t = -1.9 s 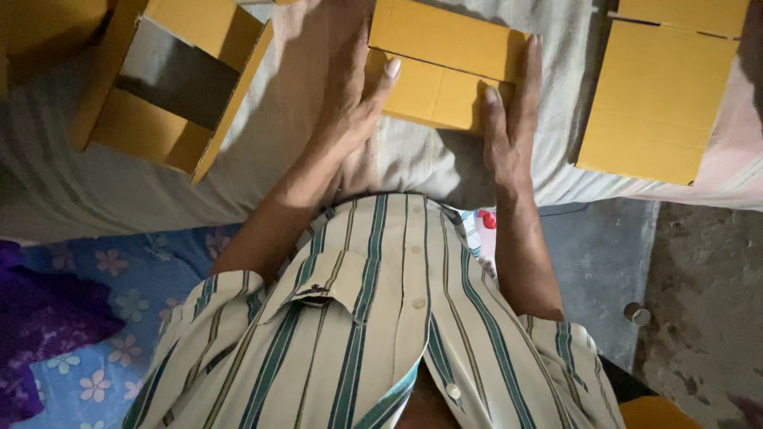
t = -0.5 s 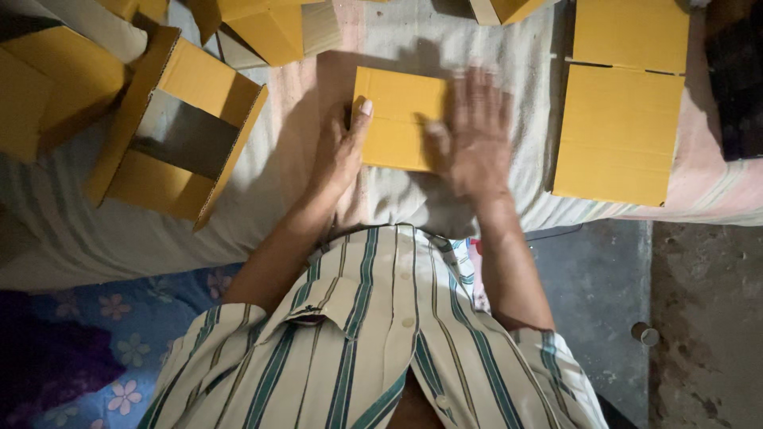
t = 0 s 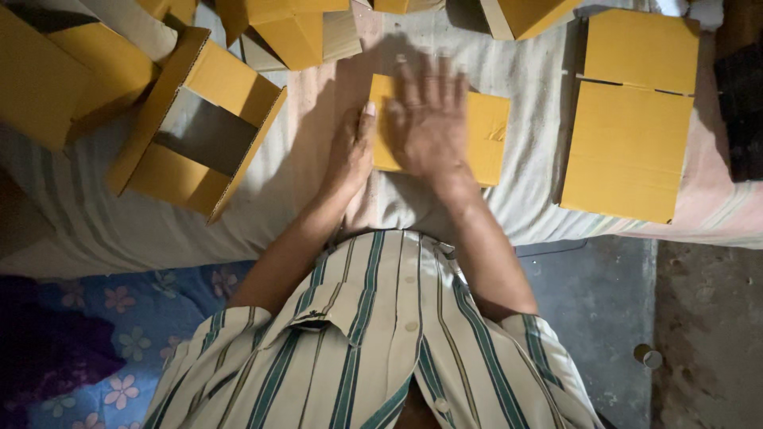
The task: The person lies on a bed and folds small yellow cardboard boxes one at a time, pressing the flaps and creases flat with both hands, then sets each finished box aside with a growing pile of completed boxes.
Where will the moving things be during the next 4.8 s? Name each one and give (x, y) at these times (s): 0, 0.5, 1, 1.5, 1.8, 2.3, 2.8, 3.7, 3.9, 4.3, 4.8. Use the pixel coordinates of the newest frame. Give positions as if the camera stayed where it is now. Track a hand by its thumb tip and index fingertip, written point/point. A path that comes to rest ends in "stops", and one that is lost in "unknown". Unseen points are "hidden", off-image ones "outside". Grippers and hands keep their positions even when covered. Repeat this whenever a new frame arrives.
yellow cardboard folding box: (629, 116) (629, 116) (629, 116) (629, 116) (625, 111) (584, 156) (485, 135) (472, 115) (470, 106) (478, 101) (472, 99)
left hand: (372, 98)/(378, 102) (386, 103)/(377, 105) (400, 109)/(400, 123) outside (445, 157)/(451, 149) (480, 216)/(497, 170) (382, 126)/(386, 115) (412, 189)/(320, 71) (442, 200)/(347, 93) (399, 169)/(359, 45) (396, 158)/(378, 27)
right hand: (393, 99)/(410, 53) (421, 98)/(450, 56) (529, 132)/(562, 95) (566, 139)/(678, 111) (611, 137)/(706, 133) (626, 189)/(606, 173) (628, 152)/(647, 108) (618, 123)/(610, 58) (539, 132)/(571, 75) (524, 153)/(601, 76) (506, 162)/(564, 86)

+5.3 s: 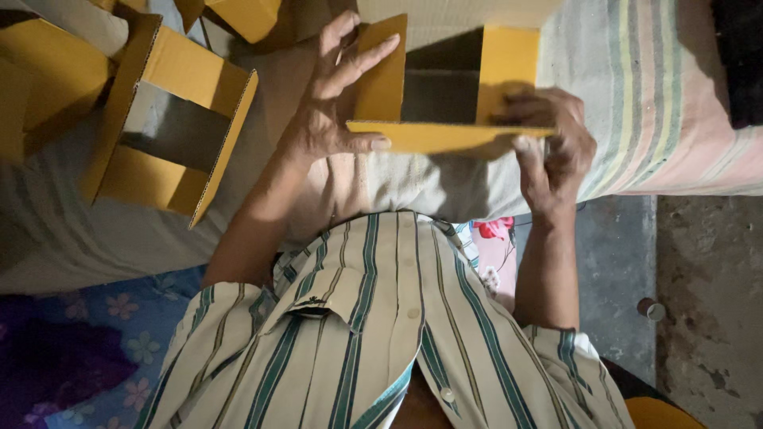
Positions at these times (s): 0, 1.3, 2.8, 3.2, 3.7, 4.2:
yellow cardboard folding box: (446, 83) (449, 112) (434, 107) (420, 98) (416, 99) (400, 99)
left hand: (385, 150)/(392, 46) (381, 124)/(363, 70) (392, 95)/(375, 38) (378, 78)/(375, 28) (376, 73)/(325, 2) (354, 74)/(346, 23)
right hand: (513, 130)/(510, 125) (511, 135)/(560, 96) (481, 89)/(505, 43) (387, 81)/(399, 21) (466, 73)/(469, 50) (362, 70)/(377, 12)

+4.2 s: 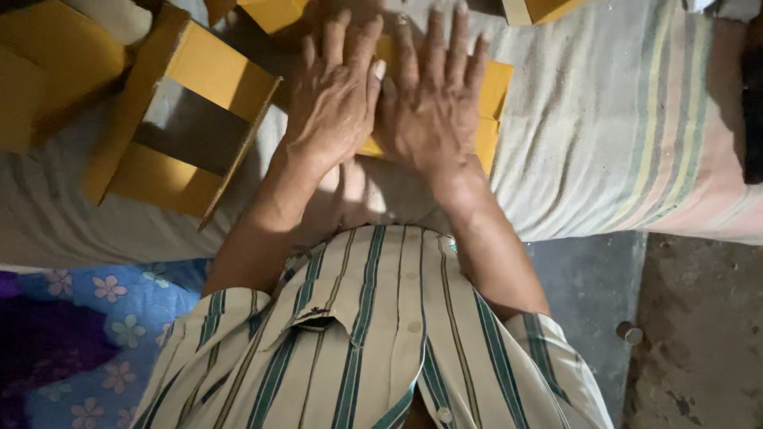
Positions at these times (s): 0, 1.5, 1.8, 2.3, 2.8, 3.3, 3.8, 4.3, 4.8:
yellow cardboard folding box: (417, 107) (429, 116) (430, 115) (435, 112) (431, 135) (437, 128) stops
left hand: (373, 75)/(370, 22) (386, 100)/(371, 30) (402, 109)/(410, 47) (416, 66)/(406, 47) (381, 114)/(379, 96) (391, 195)/(404, 125) (390, 126)/(346, 64) (400, 149)/(385, 81) (354, 145)/(350, 64)
right hand: (384, 75)/(405, 17) (488, 107)/(533, 51) (457, 114)/(484, 57) (452, 73)/(468, 62) (495, 119)/(501, 100) (483, 178)/(483, 141) (490, 144)/(556, 95) (444, 134)/(484, 80) (336, 117)/(341, 50)

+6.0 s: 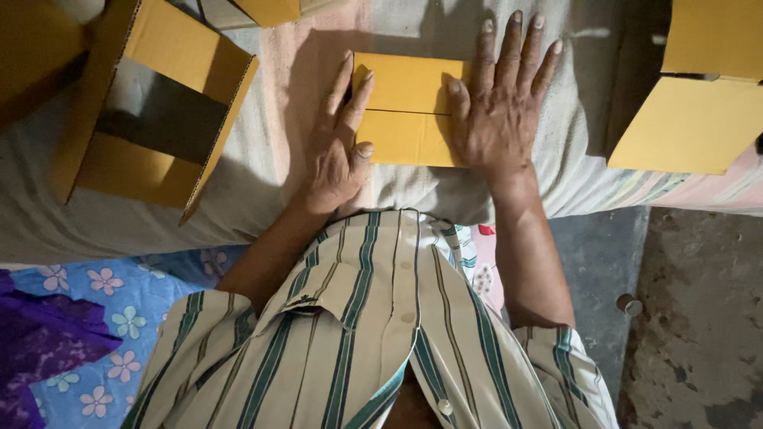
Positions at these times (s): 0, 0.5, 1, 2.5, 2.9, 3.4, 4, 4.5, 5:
yellow cardboard folding box: (427, 112) (428, 108) (431, 108) (435, 95) stops
left hand: (366, 142)/(368, 72) (353, 113)/(338, 52) (358, 103)/(366, 51) (425, 165)/(416, 81) (428, 186)/(413, 81) (416, 186)/(414, 79) (404, 187)/(382, 79) (423, 141)/(387, 76) (445, 29)/(415, 10)
right hand: (455, 78)/(494, 21) (341, 89)/(346, 45) (470, 73)/(499, 48) (399, 165)/(448, 84) (389, 190)/(435, 89) (396, 190)/(442, 86) (411, 194)/(489, 96) (440, 143)/(490, 82) (465, 62)/(482, 39)

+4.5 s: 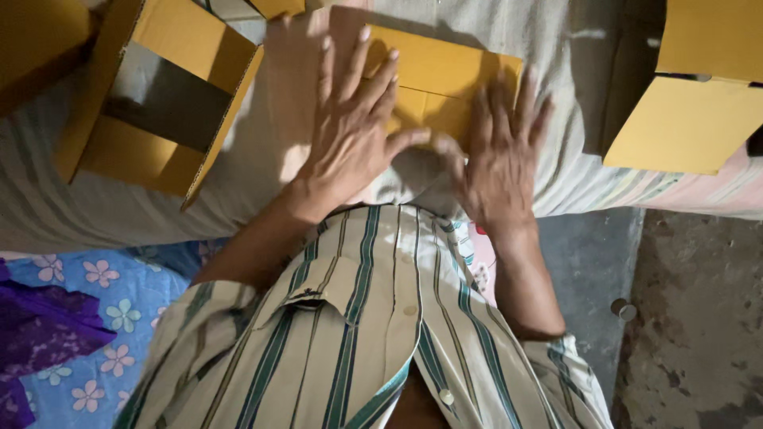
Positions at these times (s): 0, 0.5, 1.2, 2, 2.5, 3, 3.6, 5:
left hand: (423, 138)/(388, 74) (447, 28)/(417, 10) (437, 11)/outside (436, 48)/outside (432, 69)/(425, 9) (426, 53)/(413, 12) (396, 152)/(390, 83) (397, 100)/(380, 46)
right hand: (439, 140)/(490, 81) (465, 61)/(483, 39) (442, 33)/(463, 31) (443, 63)/(481, 16) (441, 78)/(475, 28) (447, 66)/(474, 19) (434, 145)/(472, 98) (497, 114)/(492, 101)

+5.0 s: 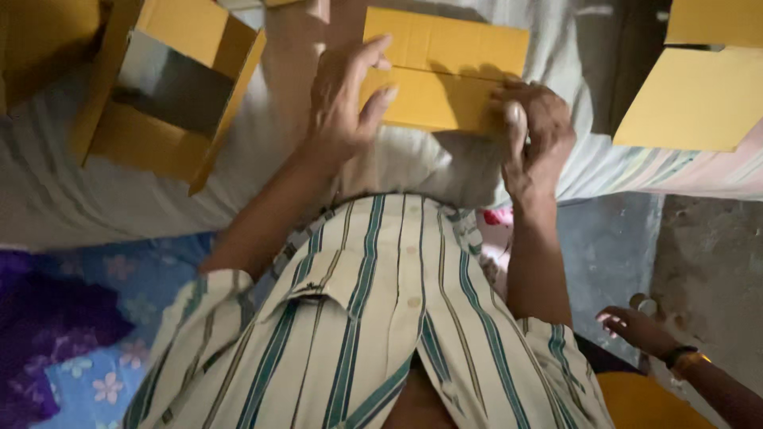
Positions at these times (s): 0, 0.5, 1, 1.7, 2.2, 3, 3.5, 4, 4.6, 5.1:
left hand: (401, 88)/(383, 35) (408, 40)/outside (402, 48)/outside (441, 44)/outside (435, 27)/(433, 2) (401, 133)/(411, 52) (425, 70)/(416, 18) outside (438, 39)/outside (439, 65)/outside
right hand: (502, 99)/(497, 87) (470, 44)/outside (489, 59)/outside (444, 55)/outside (436, 36)/(446, 21) (421, 131)/(466, 49) (416, 79)/(443, 13) (482, 23)/(508, 6) (452, 53)/(486, 2) (465, 56)/(507, 6)

